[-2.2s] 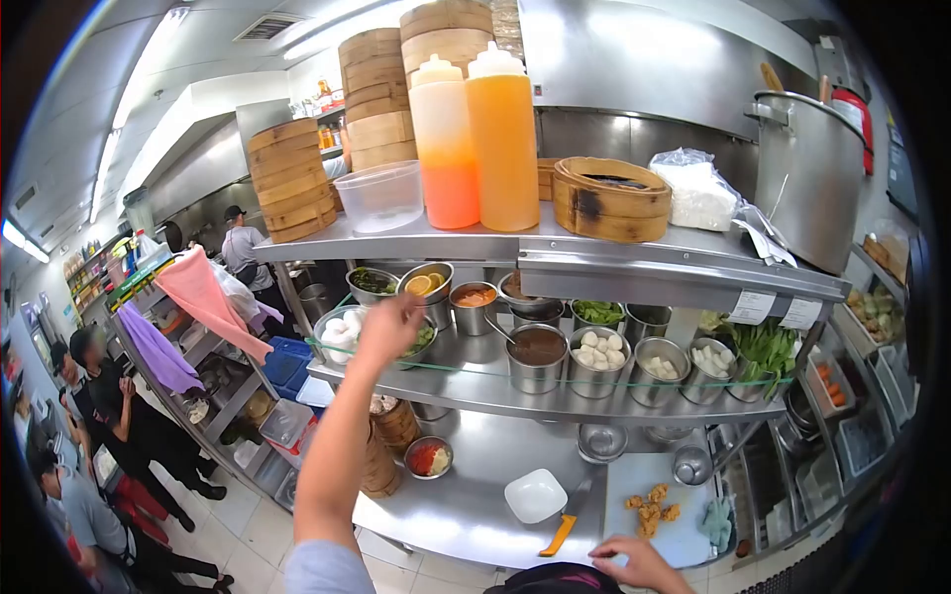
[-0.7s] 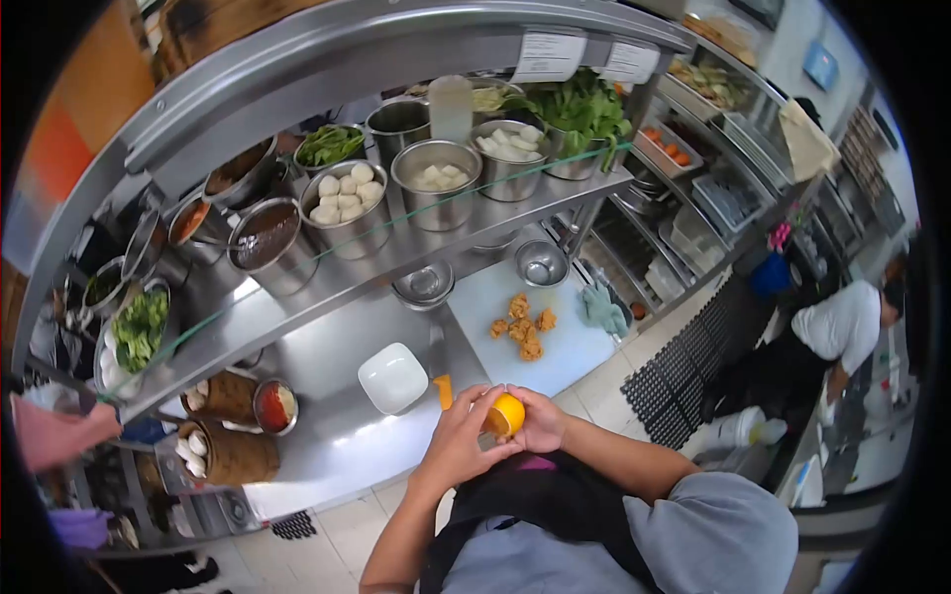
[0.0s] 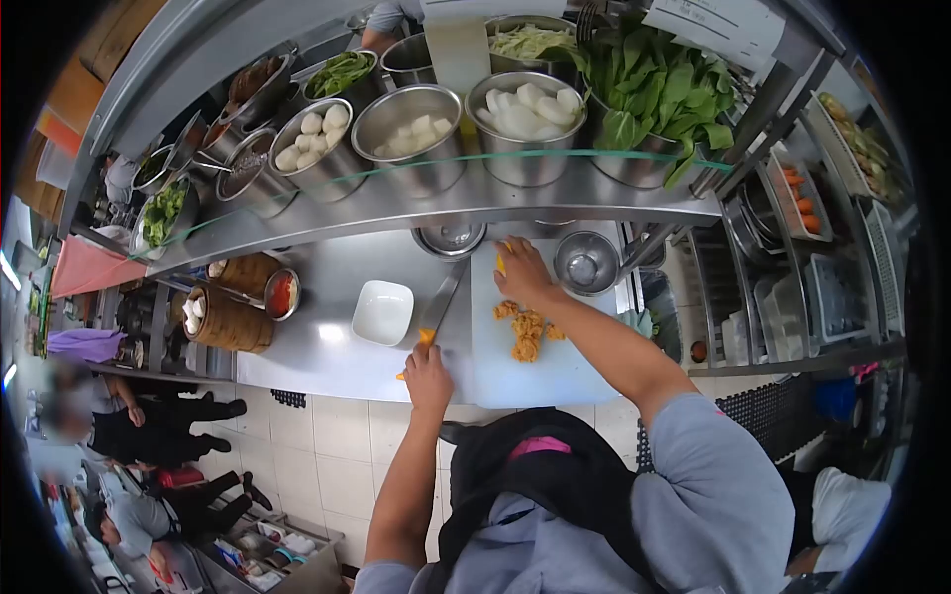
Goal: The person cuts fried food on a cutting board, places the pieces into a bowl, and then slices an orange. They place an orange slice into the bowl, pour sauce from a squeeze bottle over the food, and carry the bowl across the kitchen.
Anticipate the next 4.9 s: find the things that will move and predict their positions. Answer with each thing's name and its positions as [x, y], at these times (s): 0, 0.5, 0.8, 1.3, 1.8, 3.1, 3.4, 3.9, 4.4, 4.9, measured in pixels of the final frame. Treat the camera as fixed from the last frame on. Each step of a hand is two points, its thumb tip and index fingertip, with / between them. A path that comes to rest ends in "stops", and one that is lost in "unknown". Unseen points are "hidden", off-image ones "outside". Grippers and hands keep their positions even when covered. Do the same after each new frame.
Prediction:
knife with orange handle: [432, 322] [446, 360] [471, 387] [489, 374] [490, 377] [495, 383] [498, 388] [500, 375] [502, 360] [505, 380]
small fried food piece: [504, 309] [512, 321] [516, 328] [505, 344] [503, 343] [493, 348] stops
golden fried food piece: [526, 325] hidden hidden hidden hidden hidden [535, 326] [517, 342] stops
left hand: [437, 363]/[434, 344] [445, 392]/[434, 376] [472, 420]/[463, 422] [483, 414]/[474, 415] [482, 416]/[474, 412] [487, 420]/[477, 419] [494, 427]/[484, 425] [494, 418]/[486, 417] [505, 399]/[497, 396] [502, 419]/[493, 417]
right hand: [499, 270]/[500, 240] [520, 336]/[506, 320] [524, 332]/[515, 318] [514, 345]/[506, 332] [512, 344]/[510, 336] [451, 314]/[450, 299] [540, 337]/[545, 316] [520, 352]/[516, 327] stops

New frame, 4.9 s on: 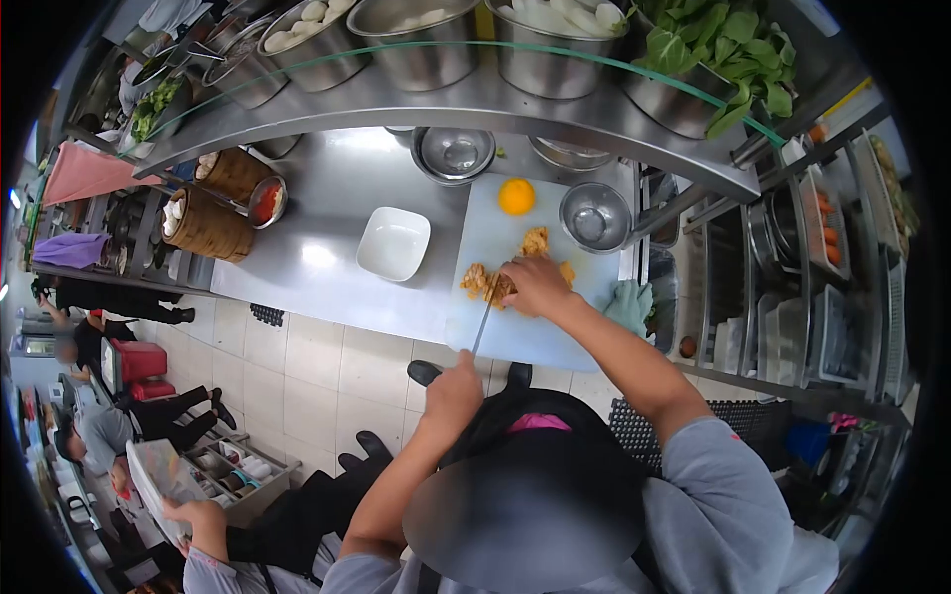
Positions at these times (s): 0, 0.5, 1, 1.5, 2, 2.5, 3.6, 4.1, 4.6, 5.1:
knife with orange handle: [483, 325] [483, 330] [487, 312] [498, 309] [492, 336] [478, 334] [447, 325] [448, 315] [447, 312] [445, 321]
golden fried food piece: [535, 241] [535, 241] [535, 241] [535, 241] [535, 241] [535, 241] [485, 251] [485, 255] [484, 254] [541, 238]
left hand: [471, 368]/[463, 364] [467, 370]/[461, 364] [473, 351]/[464, 349] [487, 347]/[478, 344] [479, 374]/[471, 370] [472, 372]/[463, 368] [439, 363]/[429, 361] [432, 352]/[427, 349] [425, 346]/[422, 342] [430, 360]/[422, 358]
right hand: [505, 298]/[507, 273] [508, 300]/[515, 282] [513, 298]/[518, 283] [514, 298]/[519, 285] [518, 297]/[523, 288] [514, 296]/[519, 281] [488, 259]/[490, 244] [485, 263]/[491, 246] [485, 264]/[491, 244] [494, 270]/[489, 257]

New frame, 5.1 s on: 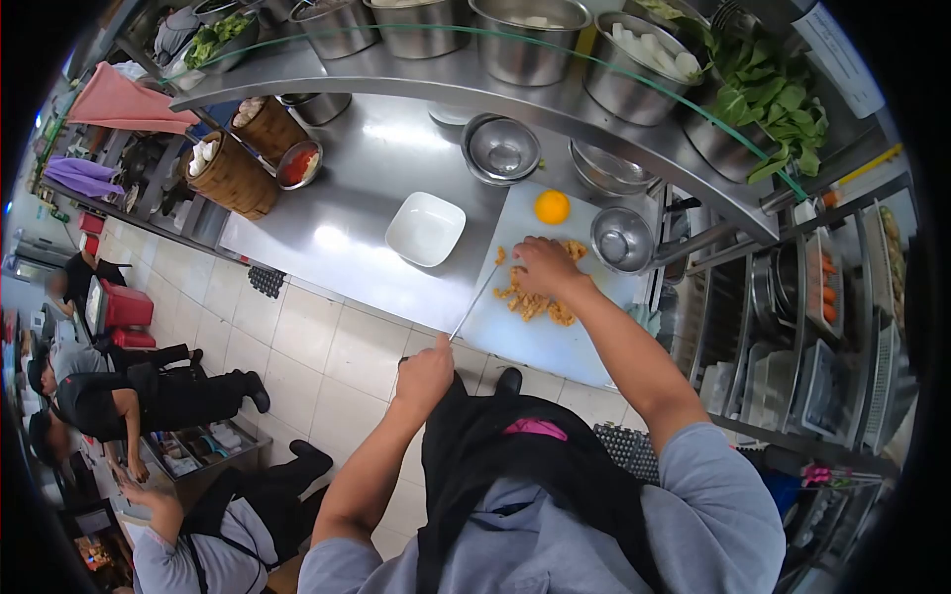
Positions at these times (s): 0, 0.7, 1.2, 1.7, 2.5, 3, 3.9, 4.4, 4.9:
knife with orange handle: [467, 313] [465, 334] [477, 337] [479, 317] [382, 275] [375, 293] [385, 302] [390, 312] [404, 314]
small fried food piece: [511, 296] [511, 296] [500, 300] [503, 274] [419, 226] stops
golden fried food piece: [529, 304] [529, 304] [512, 302] [514, 277] [427, 235] stops
left hand: [445, 349]/[437, 347] [455, 369]/[444, 368] [471, 363]/[461, 362] [473, 343]/[464, 341] [380, 307]/[369, 308] [375, 326]/[368, 329] [386, 335]/[382, 340] [390, 345]/[386, 349] [404, 346]/[398, 350]
right hand: [522, 272]/[519, 259] [531, 291]/[513, 257] [516, 317]/[500, 266] [502, 292]/[500, 258] [472, 262]/[474, 248] [468, 258]/[467, 251] [434, 241]/[429, 231] [439, 236]/[434, 232] [455, 442]/[415, 444]

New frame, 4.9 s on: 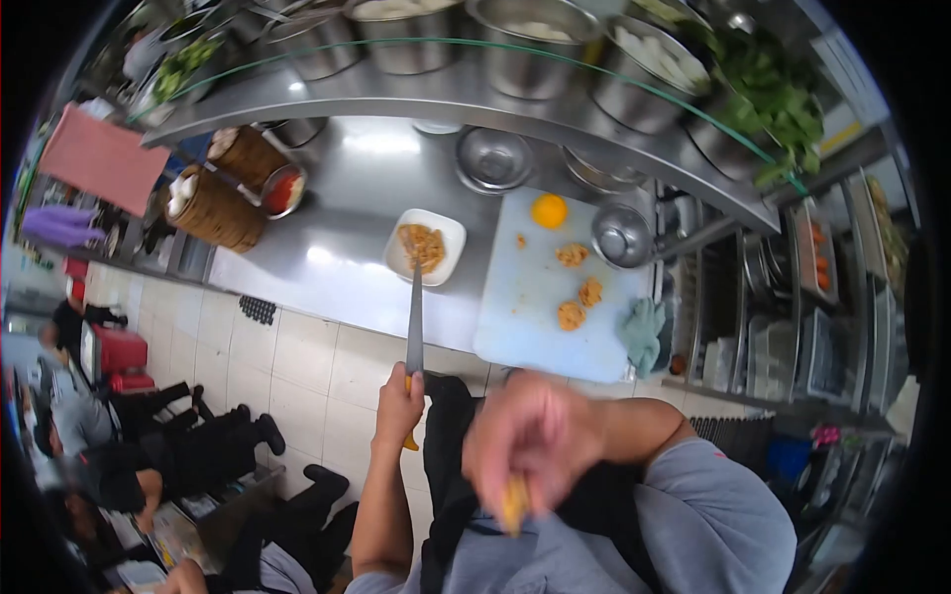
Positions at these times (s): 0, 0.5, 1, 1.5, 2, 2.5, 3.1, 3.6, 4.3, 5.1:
knife with orange handle: [415, 339] [499, 348] [499, 336] [503, 343] [517, 319] [510, 343] [512, 353] [517, 337] [518, 349] [521, 326]
golden fried food piece: [571, 315] [571, 315] [536, 311] [528, 307] [532, 309] [533, 310] [537, 312] [535, 311] [534, 309] [528, 307]
left hand: [419, 371]/[413, 374] [485, 383]/[475, 379] [486, 374]/[475, 370] [491, 383]/[480, 377] [498, 359]/[489, 355] [490, 383]/[484, 377] [495, 393]/[483, 386] [506, 372]/[496, 367] [499, 391]/[487, 388] [503, 366]/[494, 360]
right hand: [534, 496]/[486, 499] [586, 369]/[563, 357] [539, 323]/[543, 295] [533, 321]/[530, 294] [539, 323]/[536, 296] [534, 328]/[536, 300] [535, 328]/[541, 300] [533, 330]/[539, 301] [538, 324]/[548, 304] [539, 327]/[547, 305]

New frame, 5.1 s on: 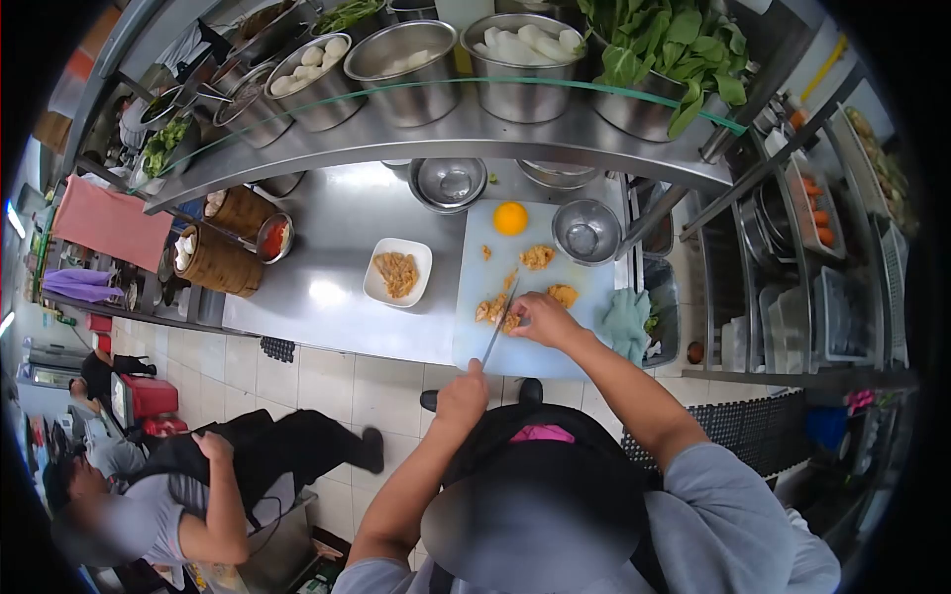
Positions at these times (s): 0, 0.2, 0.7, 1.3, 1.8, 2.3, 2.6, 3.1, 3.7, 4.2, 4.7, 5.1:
knife with orange handle: [495, 334] [487, 347] [505, 339] [470, 367] [429, 348] [376, 352] [404, 354] [419, 362] [440, 366] [472, 356] [479, 357] [494, 330]
golden fried food piece: [501, 315] [502, 315] [499, 312] [490, 318] [446, 291] [399, 273] stops
golden fried food piece: [562, 296] [562, 296] [562, 296] [562, 296] [562, 296] [562, 296] [562, 296] [562, 296] [562, 296] [519, 318] [509, 317] [508, 315]
left hand: [481, 375]/[472, 369] [472, 388]/[462, 382] [490, 375]/[481, 372] [468, 398]/[461, 396] [429, 380]/[429, 386] [380, 385]/[379, 390] [406, 384]/[403, 386] [417, 389]/[414, 392] [437, 399]/[431, 399] [461, 392]/[451, 391] [466, 397]/[456, 393] [481, 370]/[472, 368]
right hand: [513, 333]/[518, 311] [515, 332]/[522, 312] [517, 331]/[526, 318] [515, 328]/[476, 300] [451, 305]/[436, 276] [481, 281]/[474, 263] [503, 280]/[497, 274] [490, 251]/[487, 251] [426, 286]/[427, 270] [533, 322]/[519, 303] [522, 319]/[508, 305] [523, 319]/[511, 305]

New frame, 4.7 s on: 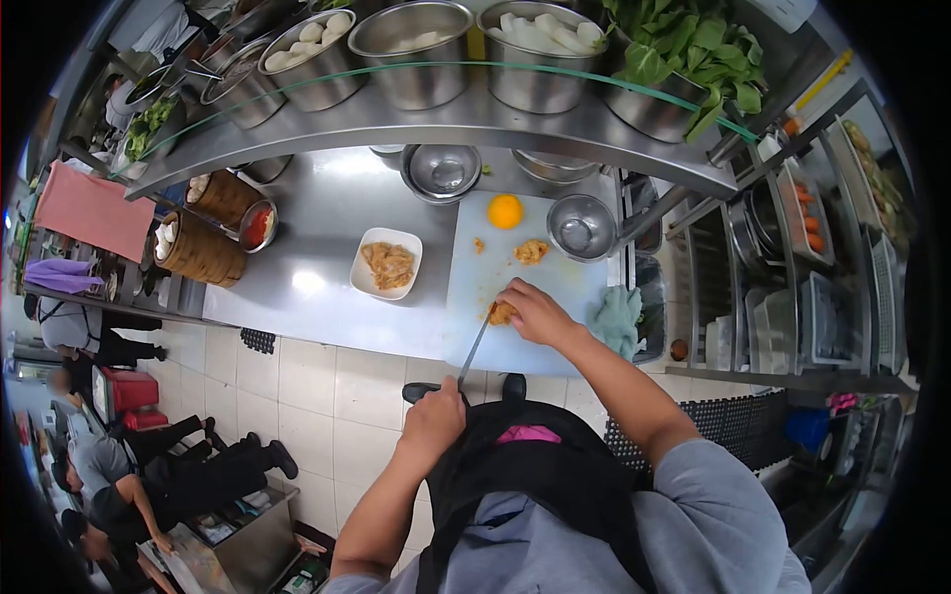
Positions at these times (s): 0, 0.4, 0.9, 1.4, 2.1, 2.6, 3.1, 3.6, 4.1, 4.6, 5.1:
knife with orange handle: [471, 353] [485, 325] [479, 347] [480, 348] [491, 335] [486, 353] [490, 332] [498, 357] [454, 346] [474, 360] [420, 336]
golden fried food piece: [501, 312] [500, 310] [499, 310] [495, 310] [495, 310] [494, 310] [494, 310] [494, 309] [499, 311] [491, 315] [436, 280]
left hand: [458, 394]/[448, 390] [472, 366]/[463, 363] [470, 379]/[460, 376] [465, 382]/[455, 379] [478, 375]/[468, 372] [474, 389]/[461, 385] [475, 372]/[463, 369] [485, 390]/[473, 387] [447, 381]/[437, 382] [470, 392]/[464, 395] [420, 365]/[418, 372]
right hand: [515, 315]/[501, 300] [516, 314]/[504, 300] [516, 316]/[506, 301] [516, 317]/[514, 302] [515, 321]/[512, 307] [524, 319]/[519, 307] [526, 320]/[523, 308] [532, 319]/[528, 315] [528, 327]/[507, 290] [508, 324]/[471, 301] [439, 291]/[417, 266]

